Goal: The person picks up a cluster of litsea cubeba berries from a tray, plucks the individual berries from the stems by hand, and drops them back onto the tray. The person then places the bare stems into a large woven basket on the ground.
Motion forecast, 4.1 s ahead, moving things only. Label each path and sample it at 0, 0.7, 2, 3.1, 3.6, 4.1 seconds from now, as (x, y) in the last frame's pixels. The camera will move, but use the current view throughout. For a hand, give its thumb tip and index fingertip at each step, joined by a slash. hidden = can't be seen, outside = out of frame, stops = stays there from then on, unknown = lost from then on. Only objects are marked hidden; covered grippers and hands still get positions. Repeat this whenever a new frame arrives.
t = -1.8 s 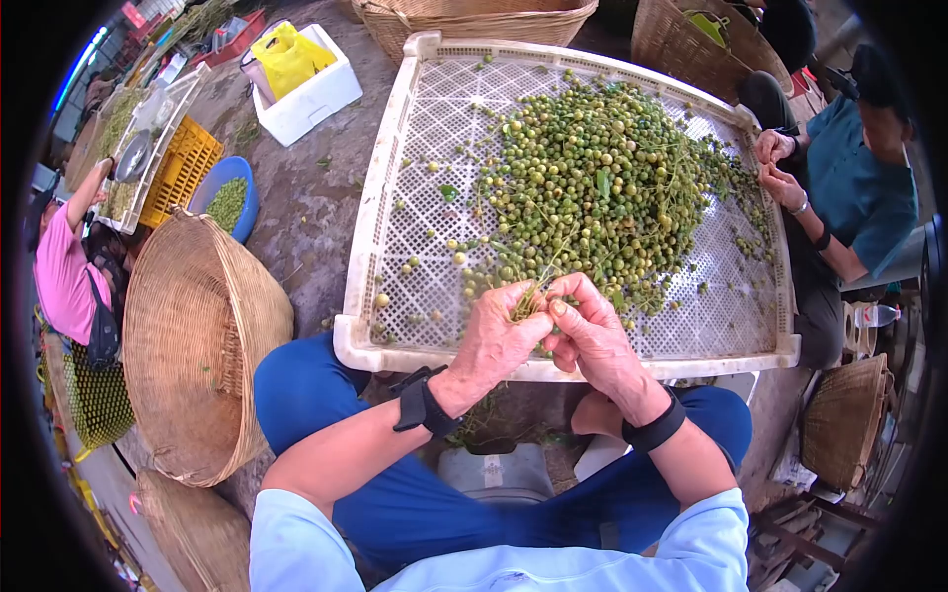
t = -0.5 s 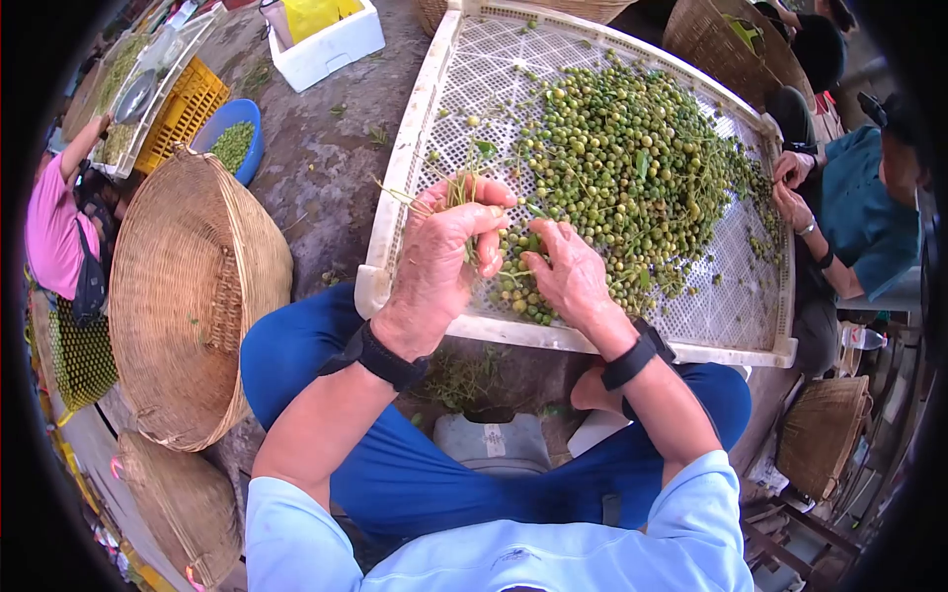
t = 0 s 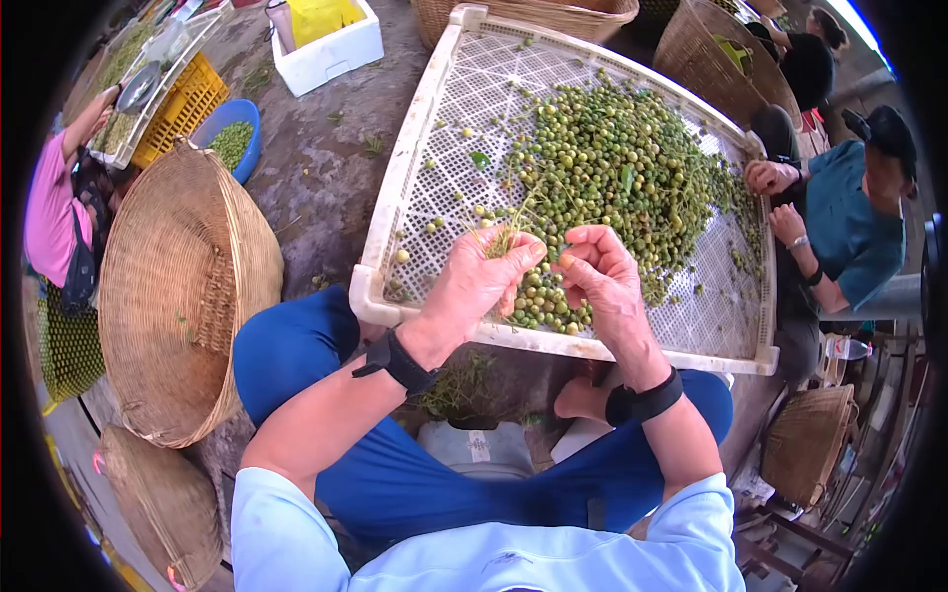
bunch of green stems: (504, 240) (495, 236) (501, 222) (438, 181) (542, 259) (563, 267)
left hand: (535, 245)/(536, 249) (530, 246)/(528, 250) (534, 224)/(525, 237) (478, 182)/(485, 185) (577, 267)/(577, 273) (585, 275)/(575, 284)
right hand: (566, 257)/(570, 236) (565, 281)/(556, 267) (565, 254)/(559, 258) (528, 189)/(534, 195) (581, 283)/(573, 292) (583, 304)/(592, 322)

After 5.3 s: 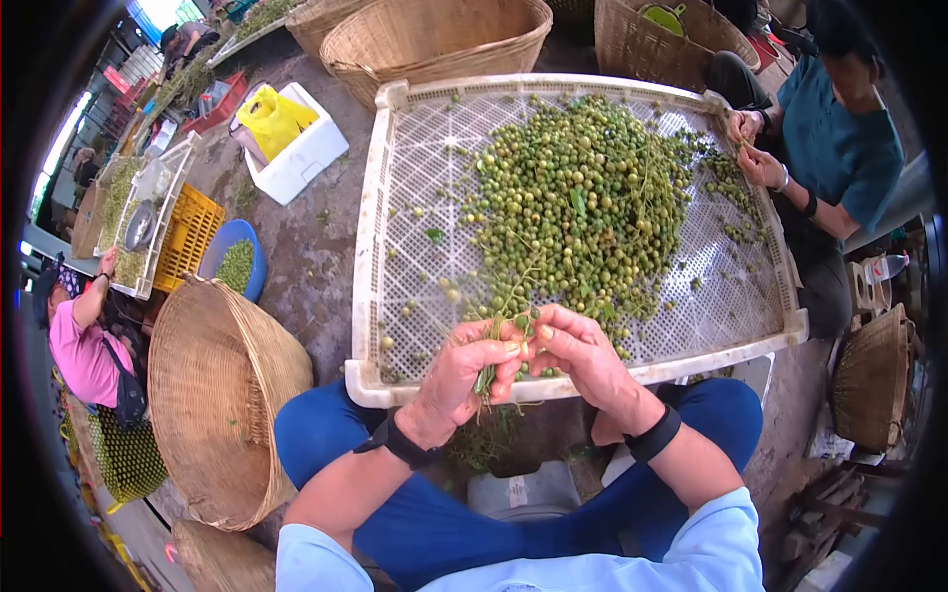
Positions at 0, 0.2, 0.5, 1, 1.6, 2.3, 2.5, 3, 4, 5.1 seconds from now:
bunch of green stems: (495, 333) (497, 341) (497, 341) (498, 350) (490, 354) (427, 325) (440, 324) (501, 332) (489, 331) (505, 333)
left hand: (512, 342)/(517, 347) (519, 344)/(520, 353) (529, 346)/(528, 349) (518, 350)/(520, 355) (507, 357)/(504, 361) (465, 323)/(452, 324) (477, 327)/(465, 326) (533, 331)/(542, 340) (518, 335)/(521, 324) (531, 341)/(524, 341)
right hand: (539, 334)/(522, 326) (540, 333)/(523, 323) (546, 330)/(535, 317) (539, 344)/(534, 340) (534, 340)/(538, 363) (588, 319)/(583, 286) (594, 318)/(588, 298) (565, 345)/(557, 327) (592, 311)/(597, 305) (538, 359)/(531, 334)

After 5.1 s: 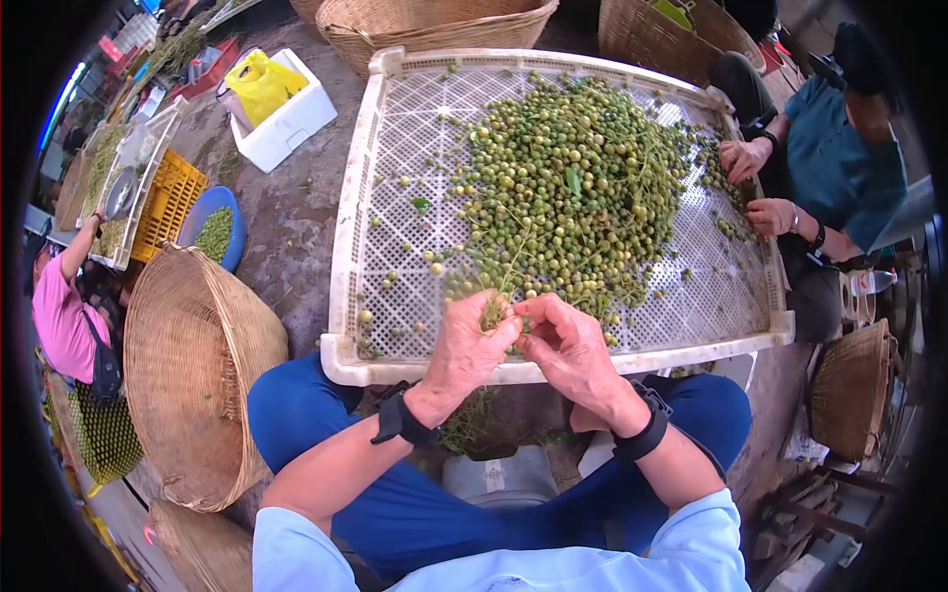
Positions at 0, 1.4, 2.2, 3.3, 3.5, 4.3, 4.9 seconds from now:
bunch of green stems: (493, 311) (419, 293) (480, 295) (455, 304) (440, 302) (395, 274) (483, 309)
left hand: (521, 321)/(513, 321) (442, 300)/(448, 292) (504, 296)/(497, 295) (481, 308)/(480, 310) (466, 303)/(465, 307) (420, 271)/(419, 268) (508, 300)/(516, 303)
right hand: (527, 340)/(520, 313) (558, 255)/(568, 251) (536, 321)/(514, 309) (504, 319)/(500, 328) (493, 326)/(497, 339) (523, 230)/(533, 221) (523, 296)/(518, 295)

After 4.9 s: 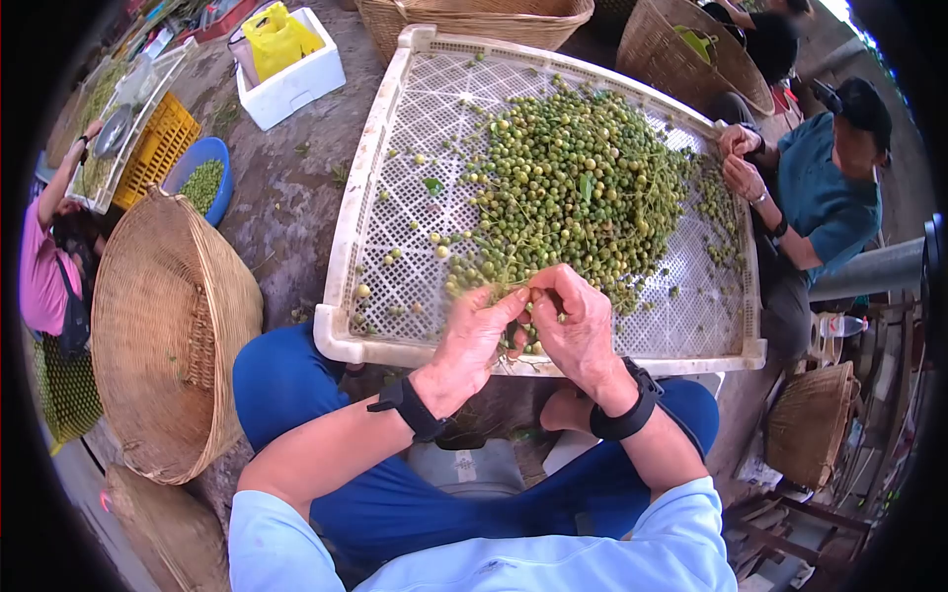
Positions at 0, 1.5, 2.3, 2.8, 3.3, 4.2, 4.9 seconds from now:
bunch of green stems: (499, 297) (429, 255) (494, 303) (493, 287) (508, 301) (506, 309) (505, 308)
small berry sprig: hidden hidden hidden hidden (553, 276) (554, 299) (540, 303)
left hand: (526, 293)/(532, 296) (458, 258)/(461, 257) (519, 289)/(519, 306) (518, 290)/(523, 297) (527, 307)/(532, 318) (527, 319)/(530, 333) (524, 317)/(530, 330)
right hand: (542, 290)/(539, 289) (529, 218)/(541, 196) (533, 313)/(540, 301) (537, 319)/(544, 325) (570, 280)/(556, 280) (588, 263)/(573, 272) (550, 313)/(532, 303)

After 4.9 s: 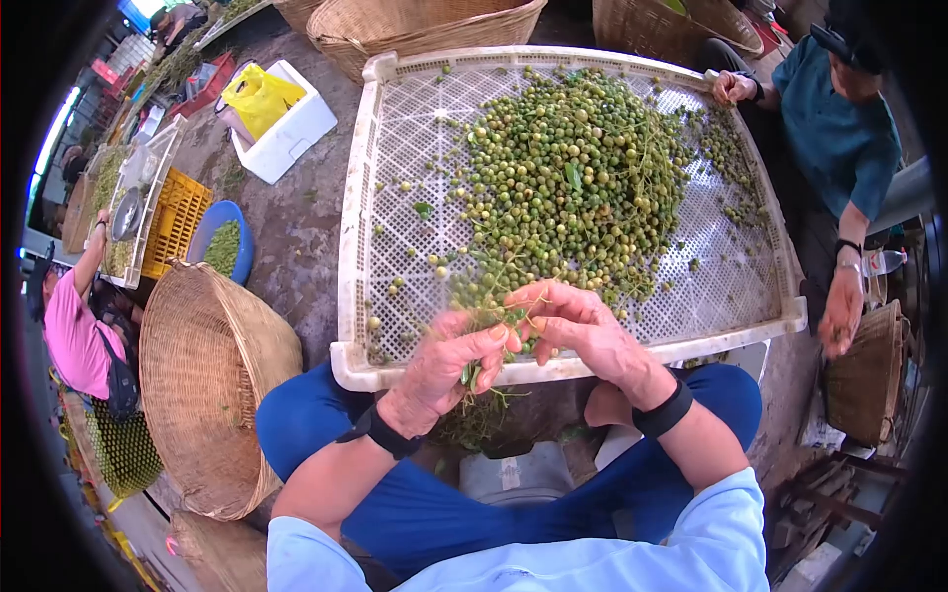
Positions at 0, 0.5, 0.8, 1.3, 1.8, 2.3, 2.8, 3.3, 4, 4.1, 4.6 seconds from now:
bunch of green stems: (483, 324) (486, 327) (479, 329) (480, 316) (501, 338) (471, 314) (474, 321) (504, 340) (493, 330) stops
small berry sprig: (520, 312) (537, 323) (569, 302) (534, 328) hidden hidden hidden hidden hidden hidden hidden
left hand: (502, 330)/(514, 341) (507, 341)/(522, 342) (502, 337)/(515, 337) (508, 325)/(512, 325) (534, 351)/(531, 329) (504, 319)/(507, 319) (503, 320)/(508, 324) (526, 354)/(534, 346) (517, 334)/(516, 336) (515, 333)/(513, 333) (511, 339)/(505, 340)
right hand: (533, 320)/(515, 312) (552, 310)/(536, 309) (577, 291)/(561, 316) (543, 305)/(537, 318) (533, 313)/(533, 289) (533, 312)/(519, 327) (527, 333)/(521, 339) (533, 316)/(532, 325) (529, 324)/(529, 330) (533, 321)/(532, 326) (533, 324)/(534, 341)

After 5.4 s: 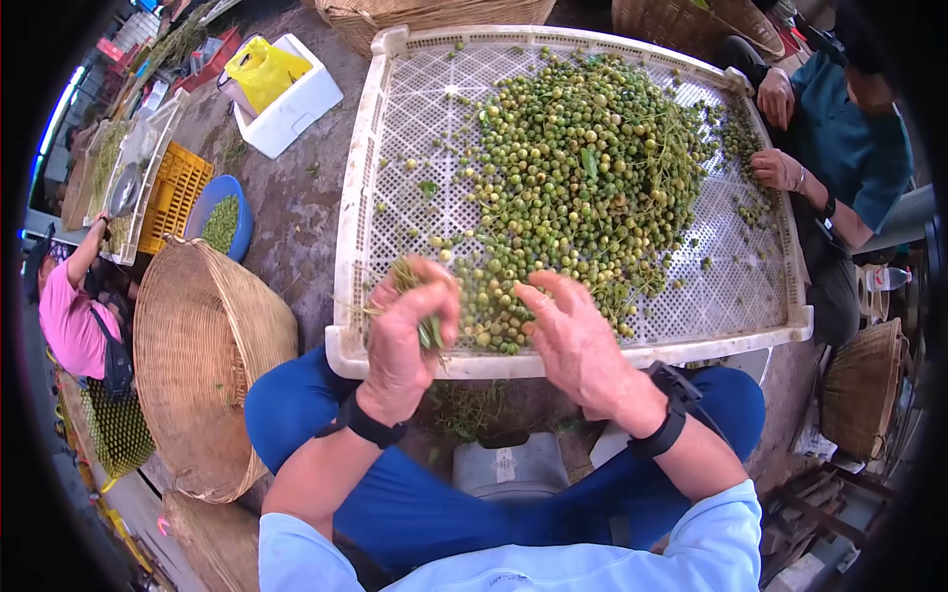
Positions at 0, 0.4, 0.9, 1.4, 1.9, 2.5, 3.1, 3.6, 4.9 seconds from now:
bunch of green stems: (416, 300) (406, 291) (460, 296) (474, 298) (496, 310) (455, 303) (339, 270) (424, 276) (494, 287)
left hand: (442, 286)/(444, 284) (408, 255)/(418, 267) (482, 281)/(501, 295) (508, 290)/(510, 302) (535, 320)/(531, 319) (484, 314)/(478, 323) (359, 257)/(358, 258) (460, 279)/(450, 278) (518, 287)/(515, 293)
right hand: (537, 324)/(530, 288) (550, 231)/(555, 218) (533, 253)/(533, 254) (527, 323)/(534, 305) (559, 308)/(549, 308) (529, 303)/(522, 315) (513, 218)/(507, 209) (522, 258)/(523, 274) (546, 312)/(539, 286)

